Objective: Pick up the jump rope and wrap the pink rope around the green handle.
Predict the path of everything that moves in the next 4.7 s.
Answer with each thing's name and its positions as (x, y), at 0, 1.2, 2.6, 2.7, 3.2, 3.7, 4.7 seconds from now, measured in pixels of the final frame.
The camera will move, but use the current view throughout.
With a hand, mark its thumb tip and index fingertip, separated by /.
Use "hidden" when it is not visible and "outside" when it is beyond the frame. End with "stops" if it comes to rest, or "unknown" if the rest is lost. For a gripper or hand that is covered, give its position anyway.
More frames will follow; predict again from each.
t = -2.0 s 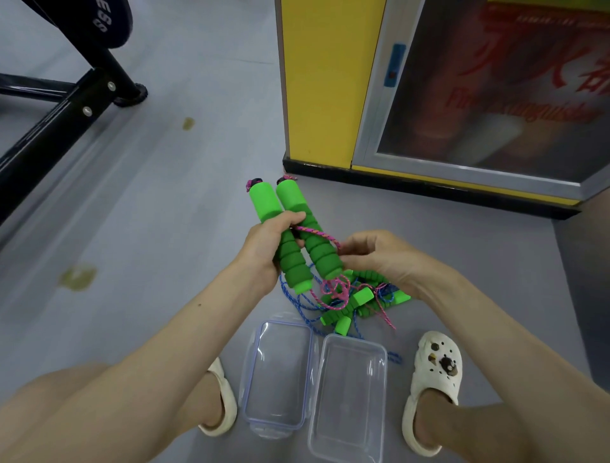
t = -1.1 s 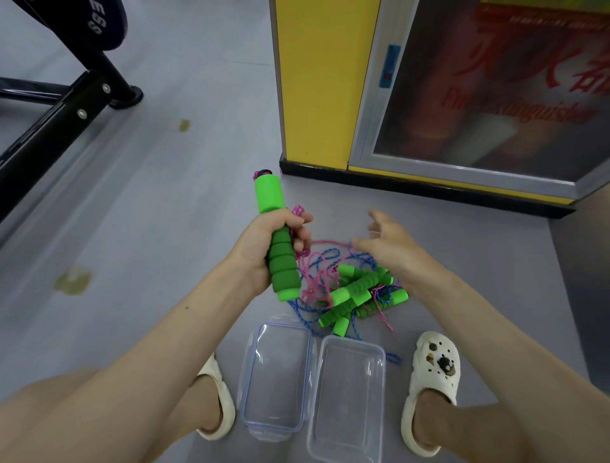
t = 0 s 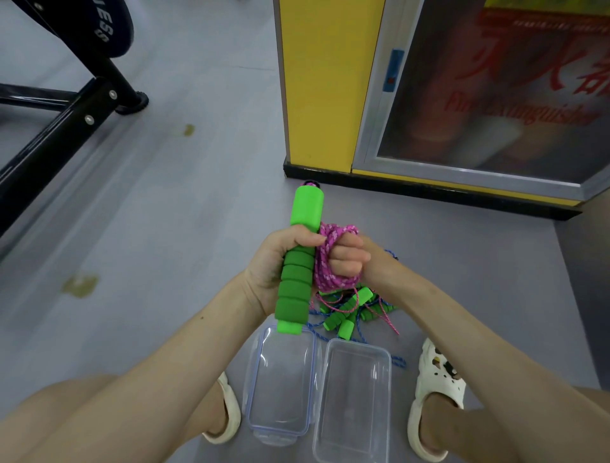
pink jump rope with green handles: (307, 256) (302, 249) (296, 219) (297, 224) (315, 238) (311, 234) (284, 237)
left hand: (332, 246)/(368, 247) (330, 233)/(364, 235) (318, 207)/(325, 174) (320, 212)/(317, 182) (319, 260)/(315, 247) (330, 259)/(320, 248) (304, 230)/(316, 212)
right hand: (332, 254)/(310, 271) (329, 232)/(324, 239) (328, 258)/(334, 273) (323, 259)/(330, 273) (327, 268)/(322, 266) (329, 268)/(321, 248) (323, 265)/(338, 249)

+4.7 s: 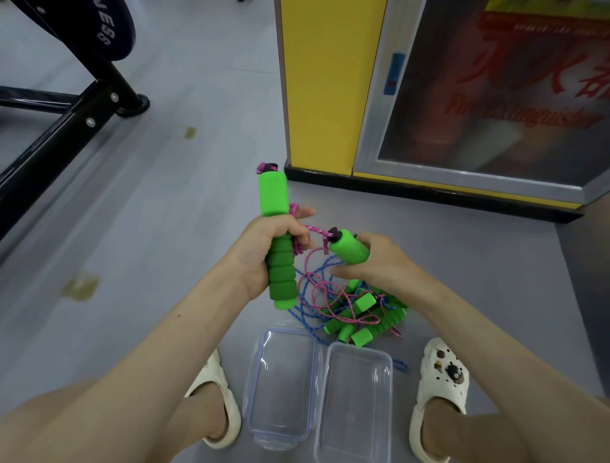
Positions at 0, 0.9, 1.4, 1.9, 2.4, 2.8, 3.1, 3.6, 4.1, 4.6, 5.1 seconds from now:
pink jump rope with green handles: (286, 241) (340, 256) (363, 266) (359, 271) (346, 273) (349, 278) (364, 278) (368, 266) (363, 266) (362, 271) (359, 272)
left hand: (306, 234)/(318, 216) (345, 254)/(358, 242) (378, 260)/(390, 257) (349, 246)/(337, 250) (351, 259)/(339, 262) (322, 223)/(324, 242) (364, 257)/(374, 244) (363, 282)/(369, 286) (344, 273)/(330, 269) (357, 275)/(348, 285) (350, 276)/(347, 282)
right hand: (325, 269)/(340, 252) (348, 255)/(342, 243) (363, 268)/(369, 250) (393, 262)/(395, 242) (390, 216)/(366, 236) (370, 220)/(345, 245) (373, 214)/(347, 231) (378, 210)/(369, 229) (355, 219)/(353, 242) (347, 226)/(341, 247) (337, 235)/(328, 252)

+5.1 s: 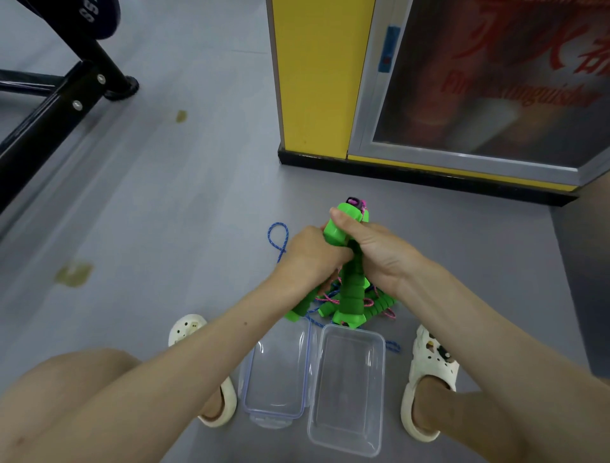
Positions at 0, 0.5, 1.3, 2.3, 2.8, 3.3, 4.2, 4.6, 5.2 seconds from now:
pink jump rope with green handles: (349, 250) (351, 252) (334, 254) (322, 257) (319, 249) (320, 245) (320, 237) (315, 231) (308, 227)
left hand: (341, 254)/(337, 260) (341, 250)/(332, 262) (350, 245)/(355, 246) (338, 263)/(347, 261) (334, 247)/(349, 249) (332, 239)/(350, 246) (335, 234)/(347, 235) (330, 224)/(342, 228) (326, 218)/(334, 219)
right hand: (327, 211)/(318, 230) (333, 209)/(326, 230) (333, 230)/(336, 207) (363, 216)/(351, 214) (354, 216)/(344, 208) (347, 226)/(351, 213) (368, 226)/(372, 212) (361, 230)/(366, 212) (352, 209)/(349, 208)

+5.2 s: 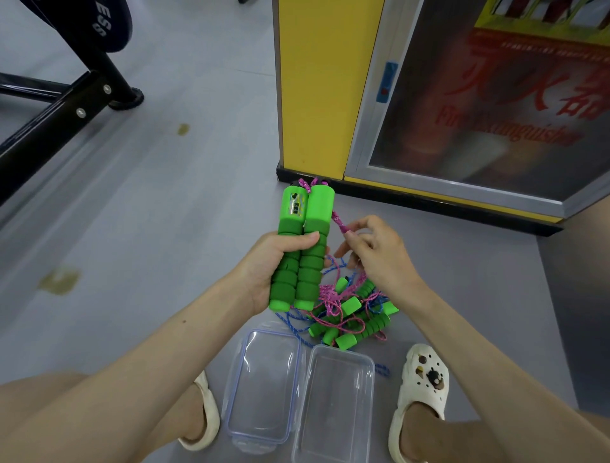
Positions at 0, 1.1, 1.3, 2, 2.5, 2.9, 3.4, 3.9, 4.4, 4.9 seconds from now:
pink jump rope with green handles: (303, 248) (323, 240) (324, 238) (337, 261) (333, 260) (307, 234) (306, 226) (312, 231) (312, 232) (338, 237)
left hand: (321, 240)/(329, 242) (307, 249)/(310, 221) (303, 258)/(304, 225) (358, 279)/(356, 274) (348, 282)/(352, 274) (320, 256)/(322, 251) (316, 252)/(309, 242) (324, 258)/(318, 248) (299, 241)/(289, 230) (321, 265)/(307, 230)
right hand: (347, 232)/(344, 232) (327, 251)/(316, 259) (312, 243)/(314, 267) (346, 218)/(325, 241) (345, 218)/(322, 244) (343, 225)/(331, 251) (339, 243)/(338, 257) (332, 240)/(331, 239) (329, 250)/(316, 260) (345, 219)/(335, 247)

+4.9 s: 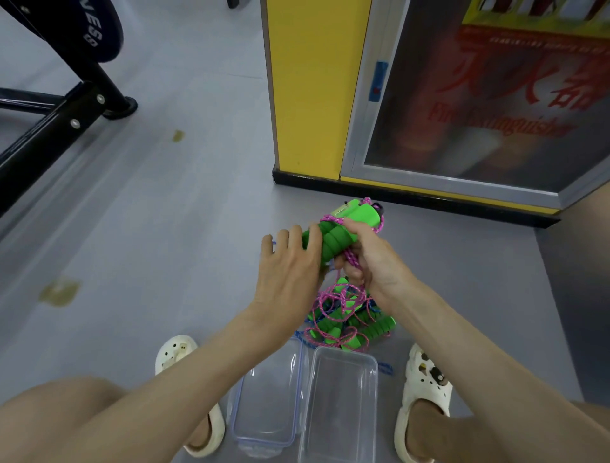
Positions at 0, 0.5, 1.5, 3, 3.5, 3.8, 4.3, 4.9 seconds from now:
pink jump rope with green handles: (335, 238) (328, 251) (311, 228) (317, 228) (309, 217) (321, 226) (346, 246) (342, 247)
left hand: (319, 267)/(304, 232) (340, 259)/(343, 270) (312, 242)/(288, 237) (327, 255)/(325, 242) (316, 248)/(302, 234) (306, 247)/(298, 231) (354, 269)/(332, 235) (345, 251)/(343, 255)
right hand: (341, 219)/(332, 248) (347, 221)/(328, 246) (332, 246)/(328, 260) (333, 232)/(335, 246) (335, 236)/(329, 256) (333, 239)/(325, 261) (346, 224)/(349, 255) (358, 207)/(350, 246)

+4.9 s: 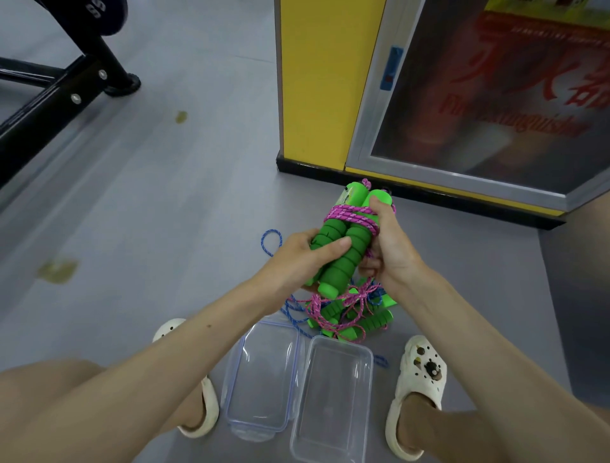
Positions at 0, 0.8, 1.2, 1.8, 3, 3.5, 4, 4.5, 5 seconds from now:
pink jump rope with green handles: (347, 237) (319, 215) (315, 211) (325, 217) (319, 214) (313, 209) (315, 208) (331, 222) (330, 221)
left hand: (350, 241)/(347, 245) (319, 235)/(311, 214) (316, 224)/(305, 192) (278, 254)/(299, 208) (328, 236)/(317, 223) (320, 233)/(307, 214) (319, 228)/(304, 203) (319, 249)/(325, 203) (280, 267)/(306, 207)
right hand: (366, 196)/(355, 236) (332, 245)/(335, 250) (331, 232)/(331, 251) (324, 232)/(319, 242) (336, 254)/(327, 247) (323, 262)/(334, 266) (333, 240)/(322, 248) (332, 238)/(323, 256) (329, 245)/(319, 253)

